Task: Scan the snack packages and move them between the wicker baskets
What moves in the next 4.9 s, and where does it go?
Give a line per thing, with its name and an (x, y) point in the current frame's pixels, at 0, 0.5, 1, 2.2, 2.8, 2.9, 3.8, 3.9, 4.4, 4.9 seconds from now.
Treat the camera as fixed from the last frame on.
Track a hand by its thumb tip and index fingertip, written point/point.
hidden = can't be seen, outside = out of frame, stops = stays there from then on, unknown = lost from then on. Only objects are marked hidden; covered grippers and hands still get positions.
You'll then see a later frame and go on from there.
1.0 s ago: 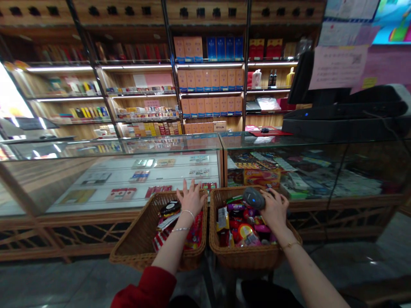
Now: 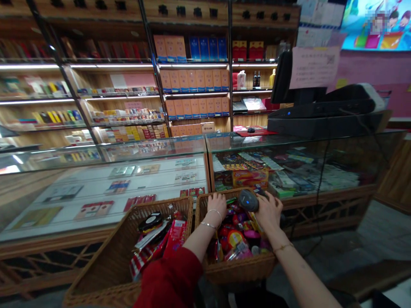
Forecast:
gray handheld barcode scanner: (249, 201) (250, 200) (251, 200) (250, 201) (242, 201) (239, 203) (234, 207) stops
green gum pack: (231, 201) (231, 200) (230, 208) (219, 197) (213, 199) stops
left hand: (228, 210)/(226, 197) (224, 202)/(225, 204) (223, 217)/(222, 204) (207, 200)/(214, 193) (202, 205)/(208, 198) stops
right hand: (257, 205)/(254, 200) (260, 204)/(255, 200) (260, 205)/(255, 200) (259, 206)/(255, 201) (253, 205)/(247, 199) (251, 207)/(244, 200) (245, 210)/(238, 206) stops

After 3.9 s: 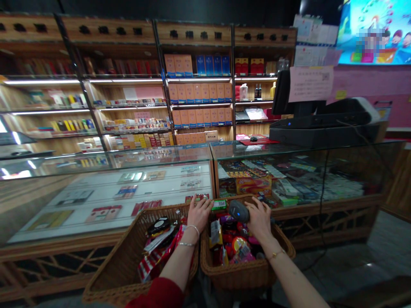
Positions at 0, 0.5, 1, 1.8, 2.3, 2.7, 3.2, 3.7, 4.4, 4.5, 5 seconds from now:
green gum pack: (219, 205) (220, 206) (219, 206) (220, 204) (220, 203) (220, 203) (219, 202) (213, 199) (198, 203) (192, 206) (173, 247)
left hand: (209, 210)/(215, 204) (209, 210)/(216, 204) (209, 210)/(215, 204) (209, 209)/(215, 204) (211, 210)/(216, 203) (213, 211)/(216, 204) (212, 211)/(215, 204) (208, 207)/(209, 202) (195, 211)/(195, 205) (190, 213)/(190, 207) (173, 217)/(163, 205)

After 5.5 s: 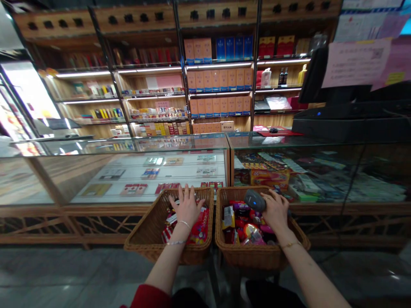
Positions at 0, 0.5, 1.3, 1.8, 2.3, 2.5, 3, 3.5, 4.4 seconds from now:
gray handheld barcode scanner: (256, 200) (260, 197) (273, 202) (272, 201) (273, 202) (273, 202) (272, 202) (273, 201) (257, 201)
small red candy pack: hidden hidden hidden hidden hidden (251, 209) (253, 206) (248, 201) (238, 193)
left hand: (201, 198)/(193, 187) (226, 199)/(219, 184) (261, 213)/(253, 206) (260, 217)/(256, 215) (248, 215)/(247, 215) (252, 217)/(248, 215) (254, 213)/(255, 217) (242, 200)/(244, 198) (229, 194)/(233, 188)
right hand: (265, 204)/(259, 199) (270, 202)/(264, 194) (284, 208)/(279, 202) (284, 207)/(278, 201) (284, 207)/(279, 201) (285, 207)/(279, 201) (283, 208)/(278, 201) (282, 206)/(278, 201) (269, 206)/(262, 200)

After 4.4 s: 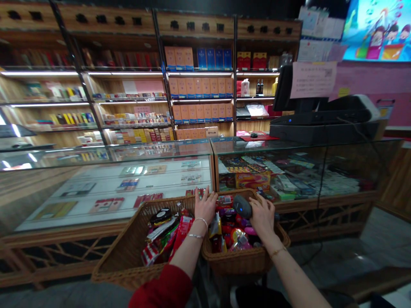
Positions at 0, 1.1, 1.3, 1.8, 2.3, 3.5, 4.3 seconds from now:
small red candy pack: (224, 200) (225, 202) (225, 202) (225, 202) (225, 201) (219, 197) (191, 198)
left hand: (215, 202)/(219, 195) (216, 203)/(220, 196) (215, 203)/(220, 196) (216, 202)/(220, 197) (216, 202)/(220, 196) (211, 203)/(214, 195) (184, 205)/(185, 197)

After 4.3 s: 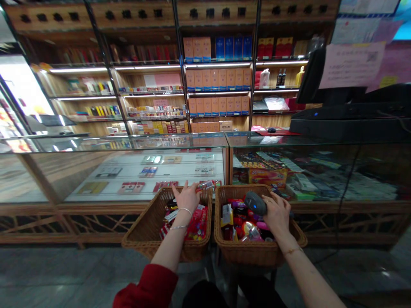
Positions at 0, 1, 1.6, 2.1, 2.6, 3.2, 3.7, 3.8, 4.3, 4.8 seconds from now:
gray handheld barcode scanner: (256, 203) (259, 201) (266, 197) (264, 197) (264, 197) (265, 197) (265, 196) (264, 196) (262, 194) (253, 194)
purple candy pack: hidden (242, 203) (242, 203) (242, 203) (244, 202) (243, 203) (243, 198) (243, 194) (237, 188) (235, 187)
left hand: (198, 191)/(199, 184) (217, 192)/(211, 180) (236, 204)/(234, 187) (241, 211)/(242, 200) (238, 201)/(240, 200) (241, 208)/(237, 205) (237, 194)/(238, 196) (236, 189)/(238, 191) (229, 189)/(234, 183) (229, 190)/(233, 183)
right hand: (267, 206)/(260, 200) (269, 207)/(262, 197) (276, 201)/(271, 195) (272, 201)/(269, 196) (272, 201)/(269, 196) (272, 201)/(270, 196) (272, 201)/(270, 195) (273, 202)/(269, 195) (270, 200)/(266, 193) (264, 199)/(258, 193)

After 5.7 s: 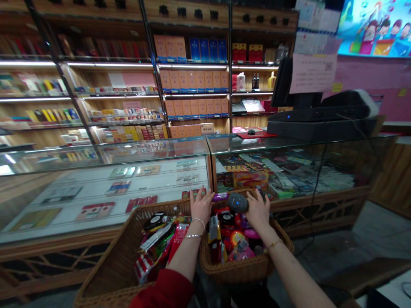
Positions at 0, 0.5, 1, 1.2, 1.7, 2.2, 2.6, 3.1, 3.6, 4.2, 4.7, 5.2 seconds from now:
gray handheld barcode scanner: (238, 203) (236, 202) (236, 202) (236, 202) (236, 202) (236, 202) (237, 204) (235, 202) (229, 205) (229, 207) (233, 205) (242, 203)
purple candy pack: (220, 198) (220, 197) (220, 197) (219, 197) (220, 197) (219, 197) (218, 196) (216, 192) (199, 199) hidden hidden (166, 233)
left hand: (213, 202)/(216, 194) (212, 201)/(216, 193) (213, 202)/(216, 193) (213, 202)/(216, 193) (212, 201)/(216, 194) (212, 202)/(215, 193) (212, 202)/(214, 193) (211, 198)/(212, 191) (194, 207)/(194, 199) (169, 214)/(162, 201) (181, 213)/(170, 198) (208, 210)/(198, 193)
right hand: (248, 207)/(244, 202) (245, 207)/(242, 203) (245, 206)/(242, 202) (246, 206)/(241, 202) (246, 207)/(241, 203) (247, 206)/(242, 203) (247, 208)/(242, 205) (246, 208)/(241, 202) (240, 208)/(235, 204) (239, 211)/(234, 207) (241, 209)/(238, 205) (251, 207)/(247, 203)

